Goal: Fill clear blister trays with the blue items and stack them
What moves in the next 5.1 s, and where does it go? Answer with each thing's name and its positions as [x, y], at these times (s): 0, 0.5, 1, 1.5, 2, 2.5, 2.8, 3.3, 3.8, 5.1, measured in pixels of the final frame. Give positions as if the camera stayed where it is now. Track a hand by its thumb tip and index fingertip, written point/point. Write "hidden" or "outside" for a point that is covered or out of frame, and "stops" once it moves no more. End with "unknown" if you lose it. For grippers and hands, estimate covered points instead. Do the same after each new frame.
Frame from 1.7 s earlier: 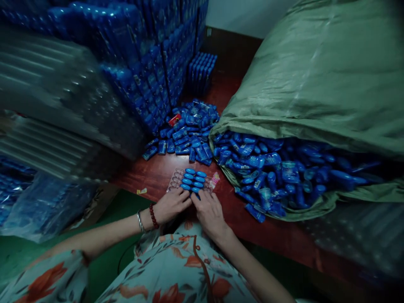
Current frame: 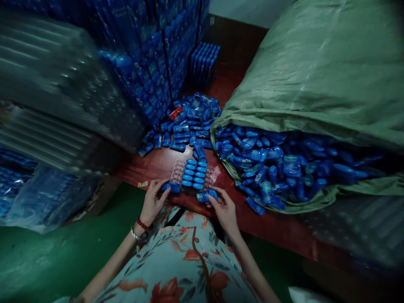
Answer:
small blue wrapped item: [172, 188] [184, 192] [185, 191] stops
small blue wrapped item: [207, 196] [200, 195] stops
small blue wrapped item: hidden hidden hidden hidden [181, 142] [172, 157] [174, 157] [178, 162] [181, 163] [183, 161]
small blue wrapped item: hidden hidden hidden hidden [214, 147] [216, 165] [217, 167] [217, 167] [219, 166] [213, 167]
left hand: [169, 188]/[170, 180] [176, 198]/[183, 189] [186, 197]/[188, 194] [179, 154]/[180, 153] [178, 150]/[182, 146] [170, 157]/[168, 148] [172, 158]/[172, 151] [173, 164]/[176, 159] [177, 164]/[181, 165] [183, 163]/[184, 165]
right hand: [210, 196]/[210, 188] [208, 202]/[198, 194] [197, 199]/[190, 194] [208, 158]/[206, 155] [212, 151]/[210, 141] [218, 166]/[214, 160] [219, 168]/[216, 162] [222, 169]/[218, 163] [225, 166]/[223, 161] [215, 169]/[213, 168]

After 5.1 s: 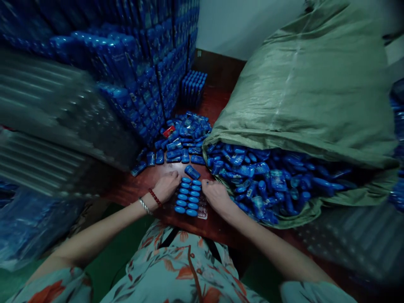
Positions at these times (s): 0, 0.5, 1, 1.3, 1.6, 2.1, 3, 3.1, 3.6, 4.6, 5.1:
small blue wrapped item: hidden hidden [156, 186] [170, 186] [172, 187] [172, 186] [171, 183] stops
small blue wrapped item: [193, 173] [188, 171] [219, 198] [208, 195] [205, 192] [206, 195] [202, 192] stops
small blue wrapped item: hidden hidden hidden hidden hidden hidden hidden hidden [154, 172] [172, 188] [170, 188]
small blue wrapped item: hidden hidden hidden hidden hidden hidden hidden hidden [215, 203] [204, 198] [202, 195]
left hand: [176, 181]/[178, 182] [173, 156]/[171, 152] [152, 190]/[152, 182] [161, 189]/[167, 184] [172, 193]/[175, 192] [172, 190]/[173, 190] [162, 160]/[165, 157] [162, 161]/[166, 158] [148, 178]/[152, 172] [173, 194]/[175, 194] [165, 195]/[170, 184]
right hand: [208, 186]/[206, 185] [188, 171]/[187, 165] [226, 199]/[221, 192] [210, 200]/[207, 193] [208, 197]/[201, 194] [212, 197]/[206, 193] [177, 160]/[172, 157] [177, 161]/[172, 158] [221, 207]/[219, 202] [206, 200]/[200, 194] [208, 206]/[201, 197]

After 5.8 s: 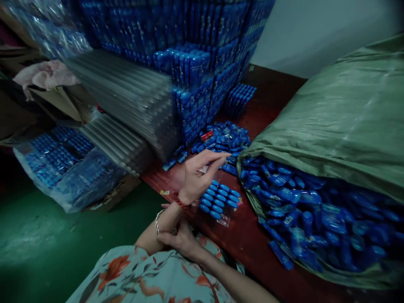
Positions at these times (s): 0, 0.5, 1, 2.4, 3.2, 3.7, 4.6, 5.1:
small blue wrapped item: [169, 165] [170, 163] [172, 173] [196, 190] stops
small blue wrapped item: [182, 157] [182, 157] [199, 156] [231, 205] stops
small blue wrapped item: hidden hidden [183, 154] [183, 154] [179, 167] [190, 196] [194, 195] [194, 195]
small blue wrapped item: hidden hidden hidden [232, 167] [231, 166] [228, 216] [227, 212] [227, 212]
left hand: [219, 154]/[225, 152] [172, 167]/[173, 161] [176, 175]/[175, 171] [195, 198]/[200, 197] [182, 171]/[182, 164] [183, 199]/[193, 193] [216, 152]/[217, 151] [182, 170]/[181, 166]
right hand: [157, 237]/[162, 210] [193, 166]/[184, 163] [203, 161]/[199, 156] [232, 212]/[228, 201] [228, 170]/[226, 162] [235, 223]/[229, 215] [215, 161]/[217, 157] [262, 211]/[259, 203]

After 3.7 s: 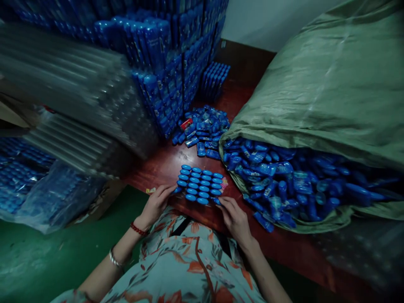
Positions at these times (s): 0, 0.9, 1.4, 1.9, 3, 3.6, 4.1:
small blue wrapped item: hidden hidden [159, 166] [172, 194] [174, 198] [177, 200] [180, 196]
small blue wrapped item: hidden hidden [239, 187] [222, 206] [213, 206] [213, 202] [216, 202]
left hand: [169, 195]/[178, 187] [197, 140]/[198, 139] [162, 166]/[161, 161] [169, 193]/[167, 184] [168, 200]/[176, 194] [169, 204]/[178, 196] [170, 204]/[179, 193]
right hand: [222, 206]/[216, 200] [197, 150]/[199, 145] [244, 191]/[241, 183] [225, 211]/[221, 204] [223, 214]/[213, 205] [217, 205]/[210, 205] [217, 207]/[211, 201]

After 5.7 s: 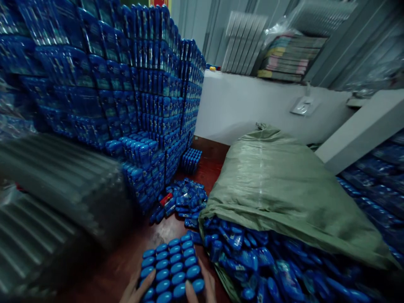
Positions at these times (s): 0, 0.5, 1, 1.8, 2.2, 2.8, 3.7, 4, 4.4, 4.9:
clear blister tray: [170, 274] [196, 156] [193, 150] stops

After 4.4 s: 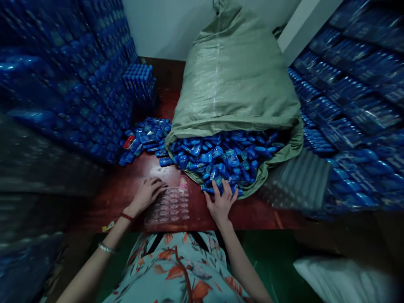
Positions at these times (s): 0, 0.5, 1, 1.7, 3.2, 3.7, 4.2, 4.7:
clear blister tray: [168, 205] [162, 215] stops
small blue wrapped item: hidden hidden hidden hidden [155, 185] [146, 191] [152, 206] [141, 192]
small blue wrapped item: hidden hidden hidden hidden [172, 183] [179, 193] [166, 198] [166, 197]
left hand: [164, 187]/[166, 185] [178, 171]/[179, 160] [172, 214]/[165, 188] [173, 195]/[163, 178] [161, 192]/[156, 177] [148, 194]/[149, 185] [149, 206]/[148, 195] [147, 193]/[146, 188]
right hand: [207, 191]/[212, 181] [182, 196]/[175, 189] [198, 202]/[210, 187] [207, 204]/[209, 195] [170, 188]/[170, 177] [183, 196]/[179, 189] [171, 200]/[165, 194] [173, 198]/[166, 196]

